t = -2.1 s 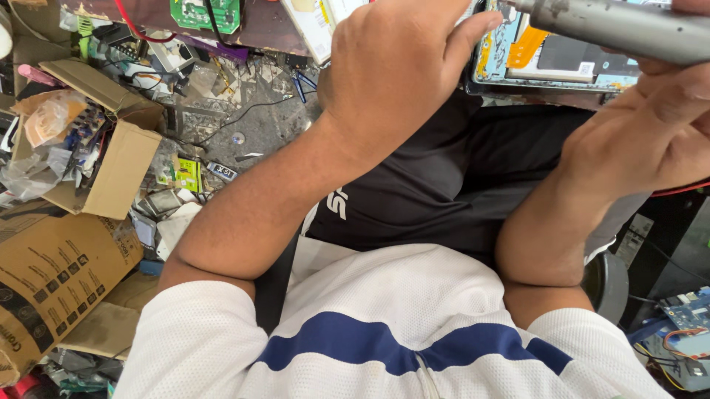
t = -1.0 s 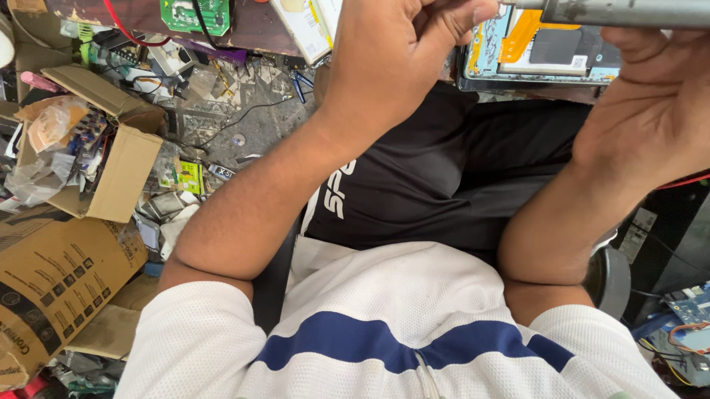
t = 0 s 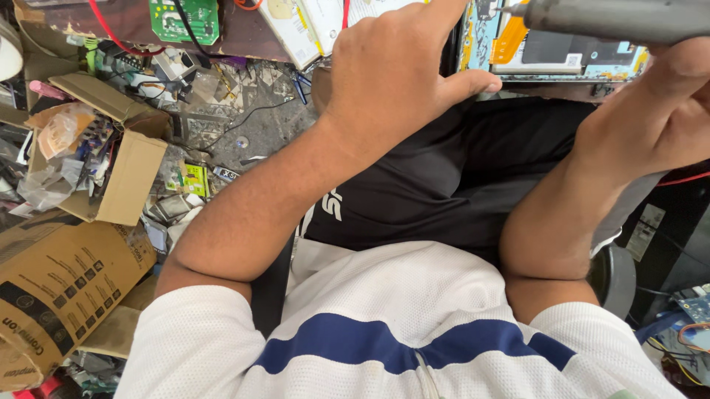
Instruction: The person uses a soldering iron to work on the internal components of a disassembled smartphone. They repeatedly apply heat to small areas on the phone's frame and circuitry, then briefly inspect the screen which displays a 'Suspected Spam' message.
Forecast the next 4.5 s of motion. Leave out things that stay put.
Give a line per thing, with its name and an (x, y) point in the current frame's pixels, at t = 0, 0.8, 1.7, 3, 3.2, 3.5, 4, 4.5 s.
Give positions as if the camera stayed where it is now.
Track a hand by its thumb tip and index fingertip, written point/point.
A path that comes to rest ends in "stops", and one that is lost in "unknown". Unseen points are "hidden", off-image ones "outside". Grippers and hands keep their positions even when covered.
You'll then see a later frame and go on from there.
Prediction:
grey pen-shaped electric tool: (632, 18) (600, 4) (535, 6) outside outside outside outside outside
left hand: (498, 89)/outside (498, 89)/(459, 7) (495, 87)/(460, 9) (455, 40)/(419, 3) (457, 27)/(421, 7) outside/(426, 1) outside outside
right hand: (686, 69)/(640, 22) (595, 38)/(589, 33) (570, 28)/outside outside outside (619, 4)/outside (653, 3)/outside (663, 22)/(619, 11)

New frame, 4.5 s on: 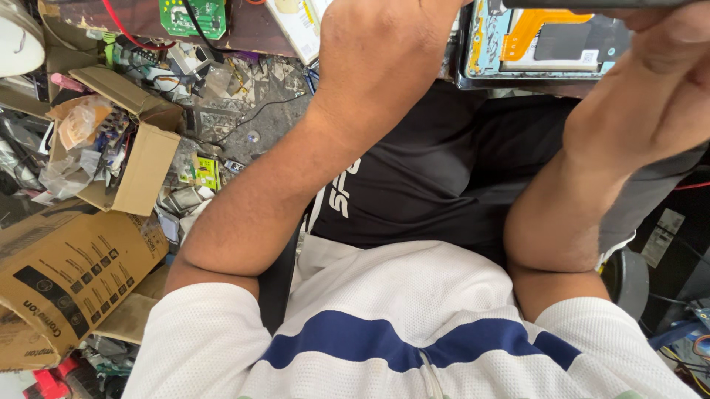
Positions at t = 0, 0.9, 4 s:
grey pen-shaped electric tool: (599, 3) (651, 2) (641, 25)
right hand: (680, 32)/(634, 19) outside/(676, 48) outside/(690, 67)

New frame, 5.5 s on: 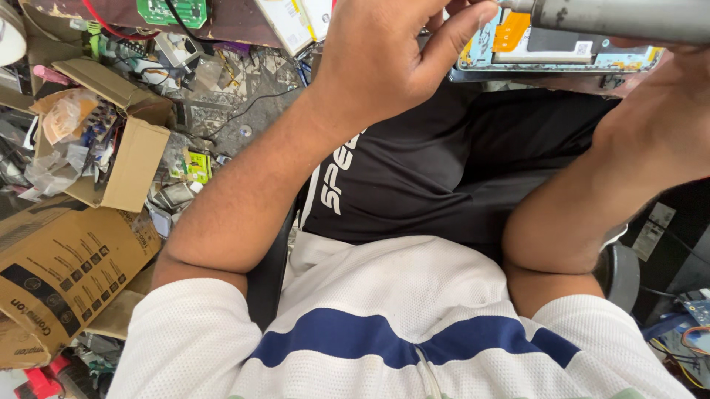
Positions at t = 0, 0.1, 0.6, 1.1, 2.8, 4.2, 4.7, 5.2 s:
grey pen-shaped electric tool: (638, 18) (632, 15) (633, 9) (630, 7) (596, 65) (583, 68) (582, 65) (676, 25)
opened light-blue smartphone: (555, 37) (555, 37) (555, 37) (555, 37) hidden hidden hidden (568, 10)
right hand: (653, 66)/(664, 45) (652, 66)/(655, 46) (700, 66)/(657, 17) (705, 61)/(654, 6) (588, 119)/(594, 40) (565, 119)/(583, 44) (561, 107)/(588, 44) (681, 94)/(708, 63)

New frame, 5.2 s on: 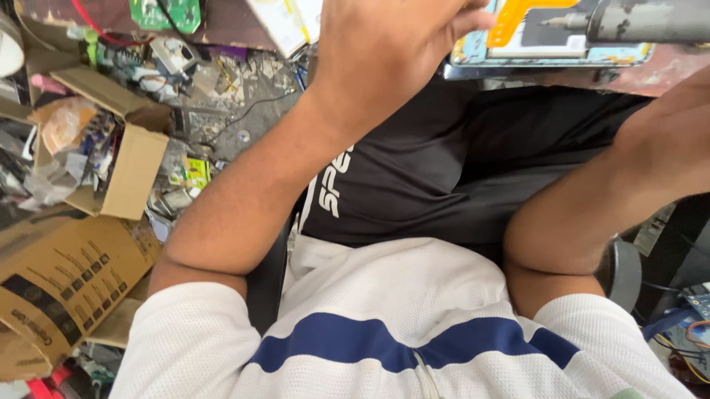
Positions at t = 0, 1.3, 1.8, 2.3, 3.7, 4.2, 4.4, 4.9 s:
grey pen-shaped electric tool: (671, 20) (602, 188) (576, 184) hidden outside (706, 141) outside (700, 141)
left hand: (490, 18)/outside (466, 75)/(467, 65) (479, 68)/(477, 53) (526, 85)/(562, 4) (573, 86)/(579, 60) (564, 94)/(575, 66) stops
right hand: (679, 89)/(705, 58) (575, 217)/(628, 186) (537, 192)/(592, 165) unknown

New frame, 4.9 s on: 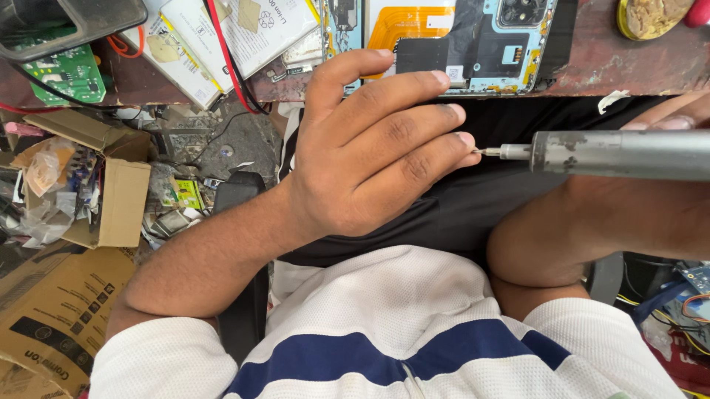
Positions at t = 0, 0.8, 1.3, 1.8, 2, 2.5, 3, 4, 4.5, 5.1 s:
grey pen-shaped electric tool: (649, 153) (646, 179) (680, 154) (709, 86) outside outside outside (697, 27) (701, 14) (698, 14)
opened light-blue smartphone: (437, 38) (437, 38) (437, 38) outside outside outside outside outside outside outside
left hand: (457, 160)/(458, 140) (469, 155)/(454, 149) (506, 134)/(504, 106) (515, 81)/(519, 12) (531, 52)/(522, 3) (535, 34)/outside (521, 34)/(502, 7) (514, 35)/(490, 23) (517, 42)/(491, 21) (514, 50)/(488, 32)
right hand: outside/(701, 149) (705, 224)/(658, 157) outside outside outside outside outside outside/(703, 4) outside outside

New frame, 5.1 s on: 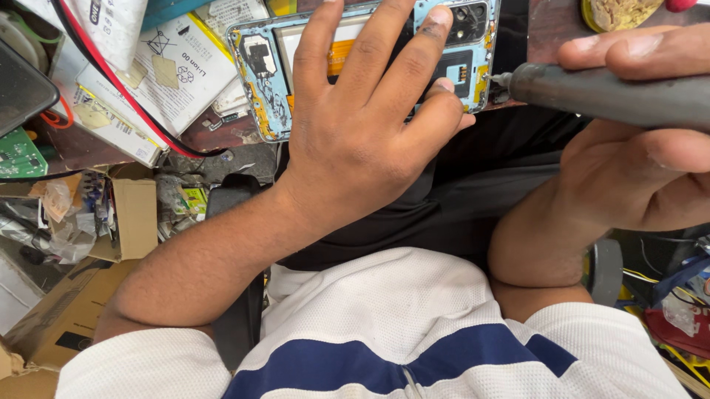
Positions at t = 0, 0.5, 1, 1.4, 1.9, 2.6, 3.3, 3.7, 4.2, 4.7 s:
grey pen-shaped electric tool: (630, 98) (629, 79) (628, 89) (617, 104) (608, 109) (605, 113) (633, 129) (618, 127) (622, 127) (607, 133)
left hand: (448, 120)/(417, 106) (447, 124)/(416, 107) (449, 125)/(414, 111) (448, 127)/(416, 113) (448, 121)/(419, 109) (448, 125)/(422, 111) (442, 122)/(418, 105) (432, 112)/(415, 104) (427, 109)/(414, 107) (422, 104)/(413, 106)
right hand: (673, 175)/(657, 116) outside/(675, 49) (699, 162)/(654, 91) (664, 183)/(645, 133) (643, 186)/(632, 138) (640, 185)/(626, 138) (651, 121)/(624, 103) (672, 132)/(642, 101) (667, 139)/(657, 108) (667, 204)/(627, 118)

